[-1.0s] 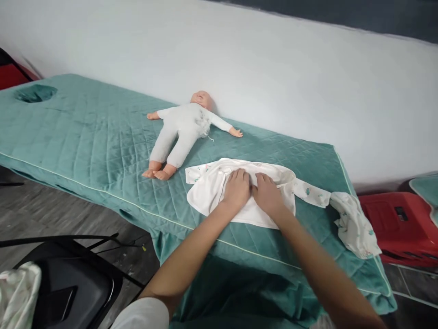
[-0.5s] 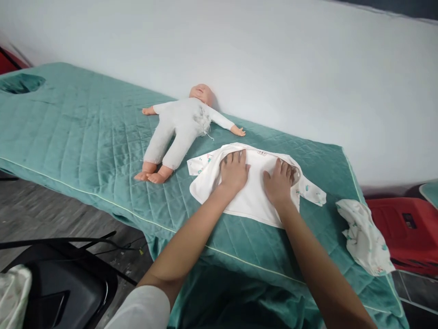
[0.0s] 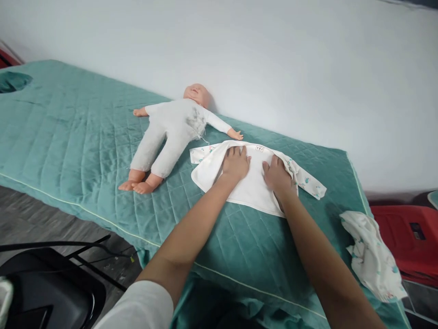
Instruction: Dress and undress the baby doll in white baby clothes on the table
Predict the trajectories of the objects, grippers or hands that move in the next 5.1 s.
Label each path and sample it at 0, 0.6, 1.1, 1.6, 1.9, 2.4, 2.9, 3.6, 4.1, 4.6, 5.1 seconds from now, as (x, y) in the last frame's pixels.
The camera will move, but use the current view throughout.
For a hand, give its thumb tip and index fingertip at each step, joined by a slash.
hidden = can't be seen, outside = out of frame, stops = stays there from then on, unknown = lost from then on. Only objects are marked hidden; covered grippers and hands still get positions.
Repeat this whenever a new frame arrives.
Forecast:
left hand: (249, 156)/(244, 146) (272, 191)/(266, 177) (279, 198)/(277, 199) (274, 190)/(270, 193) (274, 190)/(270, 193) (277, 195)/(274, 195) (319, 223)/(319, 218) (202, 168)/(198, 161) (199, 161)/(201, 154) (192, 155)/(198, 146) (199, 164)/(204, 158)
right hand: (266, 162)/(273, 157) (285, 185)/(281, 175) (314, 176)/(316, 177) (320, 174)/(331, 173) (328, 172)/(330, 169) unknown

